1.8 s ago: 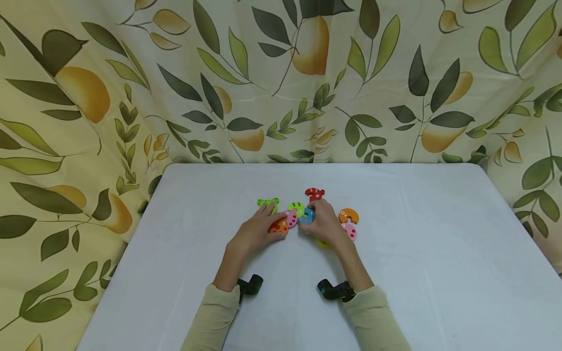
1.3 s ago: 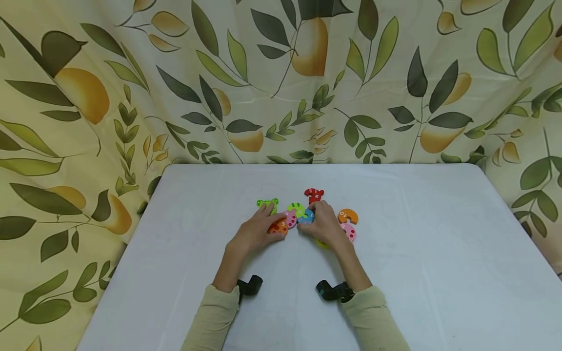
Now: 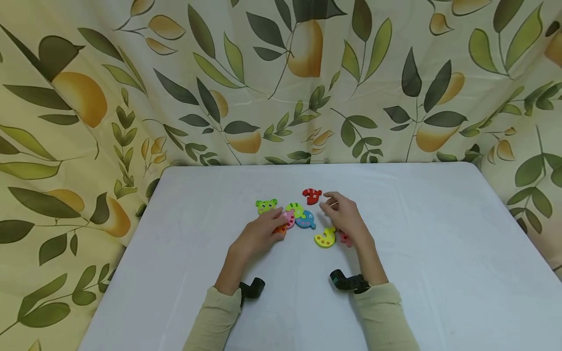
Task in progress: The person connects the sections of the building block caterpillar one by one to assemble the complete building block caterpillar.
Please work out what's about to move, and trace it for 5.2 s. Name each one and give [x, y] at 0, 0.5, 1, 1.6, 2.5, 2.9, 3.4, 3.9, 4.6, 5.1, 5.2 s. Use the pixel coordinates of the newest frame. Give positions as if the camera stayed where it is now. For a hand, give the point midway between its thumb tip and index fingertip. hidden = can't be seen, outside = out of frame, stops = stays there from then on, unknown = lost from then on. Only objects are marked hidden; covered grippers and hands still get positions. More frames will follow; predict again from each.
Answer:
left hand: [297, 228] [302, 228] [296, 223] [300, 224] [300, 223] [300, 224] [301, 225] [301, 226] [307, 219] [309, 215] [309, 214]
right hand: [330, 201] [338, 197] [351, 193] [347, 194] [337, 199] [333, 209] [338, 241] [334, 246] stops

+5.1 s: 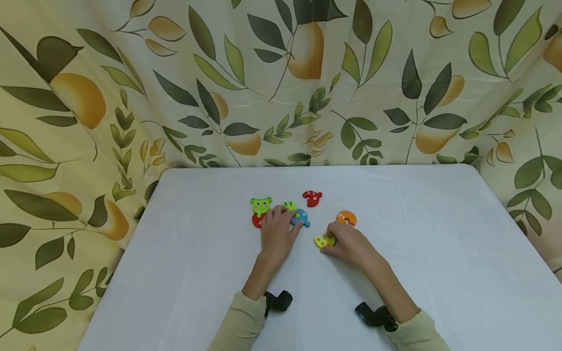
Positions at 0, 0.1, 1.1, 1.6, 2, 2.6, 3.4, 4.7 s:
yellow spotted caterpillar section: [324, 241] [324, 241] [318, 237] [311, 227] stops
right hand: [333, 245] [333, 245] [324, 239] [317, 226] [315, 225] [316, 225] [323, 222] [321, 198]

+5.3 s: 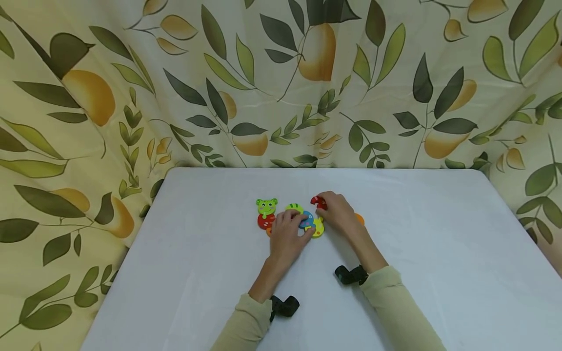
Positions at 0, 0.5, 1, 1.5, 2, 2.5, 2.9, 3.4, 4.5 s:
red striped caterpillar section: [319, 203] [323, 215] [323, 217] stops
pink spotted caterpillar section: [360, 236] [360, 236] [360, 236] [360, 236] [360, 236] [360, 236] [360, 236] [361, 238] [346, 225]
right hand: [327, 203] [330, 216] [330, 219] [330, 221] [329, 223] [334, 222] [348, 213] [364, 243] [349, 226]

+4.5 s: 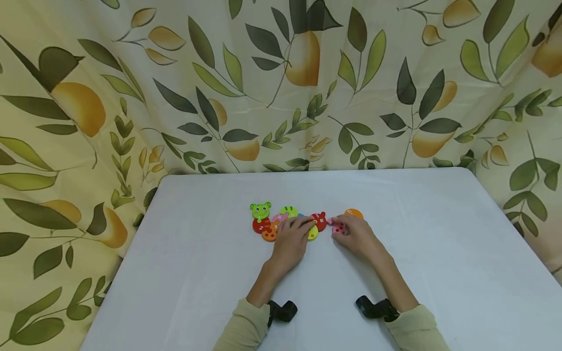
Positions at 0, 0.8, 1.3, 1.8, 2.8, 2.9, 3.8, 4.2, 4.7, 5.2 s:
block caterpillar with green head: [284, 217] [283, 217] [284, 217] [284, 217] [291, 214] [291, 215] [291, 215] [291, 214] [297, 216] [297, 216]
pink spotted caterpillar section: [337, 226] [328, 214] [327, 212] [325, 212] [333, 209] stops
left hand: [323, 227] [323, 227] [322, 227] [322, 227] [331, 224] [330, 224] [330, 224] [331, 224] [288, 210] [287, 220]
right hand: [342, 227] [335, 215] [332, 212] [332, 214] [358, 217] [362, 219] [351, 217] stops

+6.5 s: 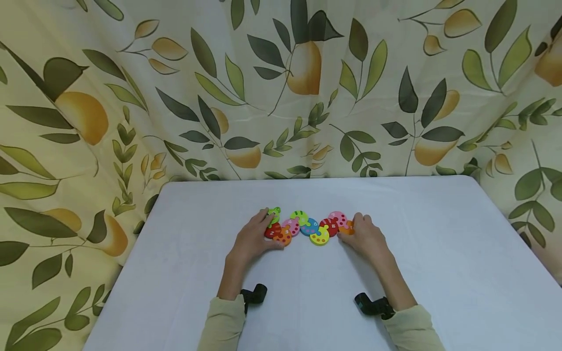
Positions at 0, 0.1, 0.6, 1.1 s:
right hand: [355, 231] [356, 232] [360, 220] [367, 213]

